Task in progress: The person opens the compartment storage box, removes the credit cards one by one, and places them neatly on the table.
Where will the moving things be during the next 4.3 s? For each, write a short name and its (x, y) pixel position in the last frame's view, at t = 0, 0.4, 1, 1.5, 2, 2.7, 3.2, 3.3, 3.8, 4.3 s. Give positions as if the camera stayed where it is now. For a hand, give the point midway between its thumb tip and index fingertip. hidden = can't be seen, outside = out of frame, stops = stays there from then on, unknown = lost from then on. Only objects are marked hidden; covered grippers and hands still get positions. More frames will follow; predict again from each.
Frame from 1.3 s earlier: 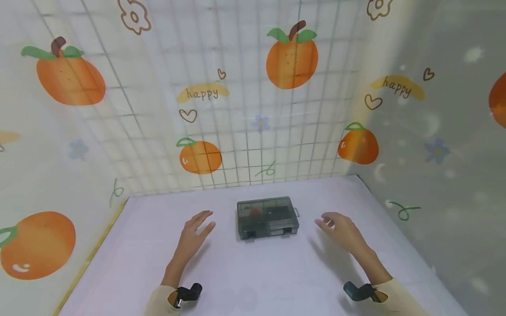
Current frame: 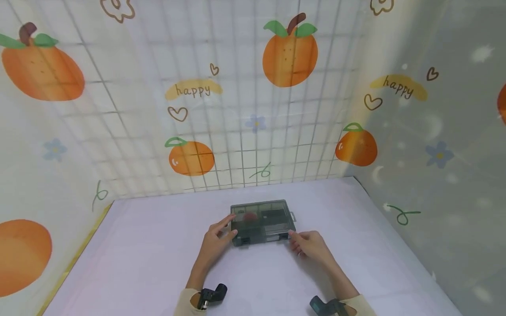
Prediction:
right hand: (288, 238) (282, 239) (283, 240) (285, 246) (257, 246) (246, 243) (250, 248) (254, 246) (285, 228) (291, 228)

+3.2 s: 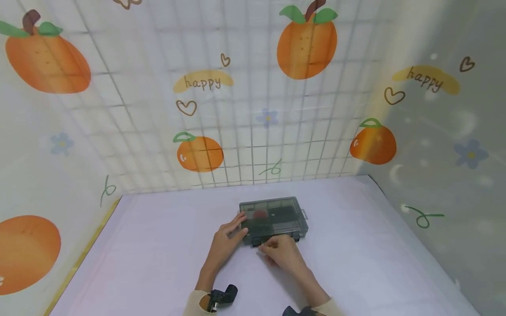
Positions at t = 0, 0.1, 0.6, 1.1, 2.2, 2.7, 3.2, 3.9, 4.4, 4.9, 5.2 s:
right hand: (260, 248) (264, 247) (297, 228) (302, 228) (303, 208) (301, 191) (297, 176) (293, 177) (290, 178) (290, 185) (291, 189)

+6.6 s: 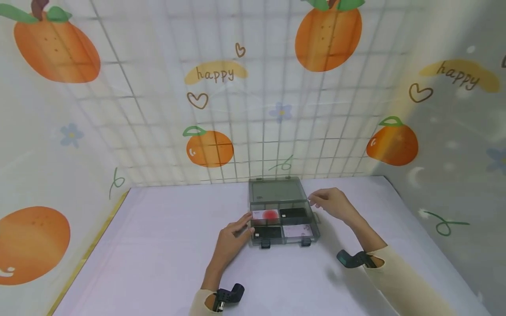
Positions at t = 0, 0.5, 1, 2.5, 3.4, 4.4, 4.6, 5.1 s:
black credit card: (267, 232) (267, 232) (267, 232) (267, 232) (268, 232) (266, 227) (270, 224) (276, 225)
right hand: (307, 198) (286, 224) (279, 229) (279, 225) (281, 222) (275, 222) (279, 220) (287, 220)

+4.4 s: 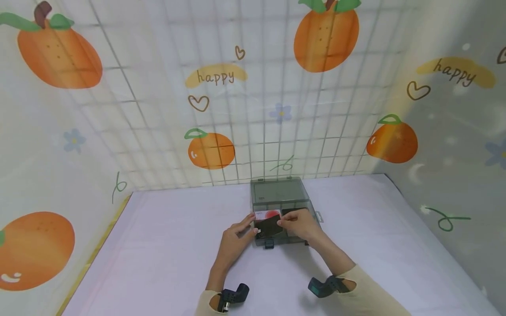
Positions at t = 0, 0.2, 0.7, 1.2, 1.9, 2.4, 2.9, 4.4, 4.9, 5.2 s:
black credit card: (269, 227) (273, 224) (279, 224) (277, 234) (274, 248) (272, 253) (271, 257) (271, 263) stops
right hand: (277, 222) (282, 219) (290, 219) (288, 230) (284, 243) (282, 249) (280, 253) (282, 263) stops

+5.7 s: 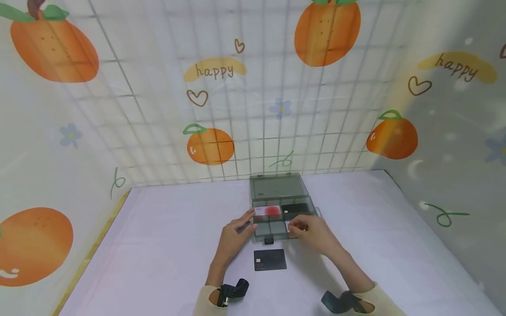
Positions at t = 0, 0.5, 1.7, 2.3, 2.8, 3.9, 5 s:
right hand: (287, 228) (286, 207) (280, 202) (277, 205) (276, 205) (277, 208) (279, 199)

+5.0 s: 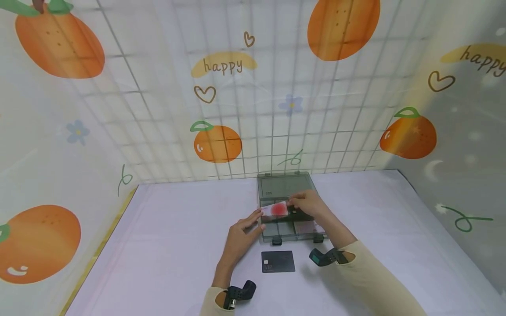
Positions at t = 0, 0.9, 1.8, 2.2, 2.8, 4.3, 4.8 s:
white and red credit card: (274, 210) (275, 207) (287, 202) (292, 203) (298, 206) (308, 218) (312, 224)
right hand: (288, 199) (285, 200) (297, 197) (304, 198) (309, 200) (320, 212) (323, 219)

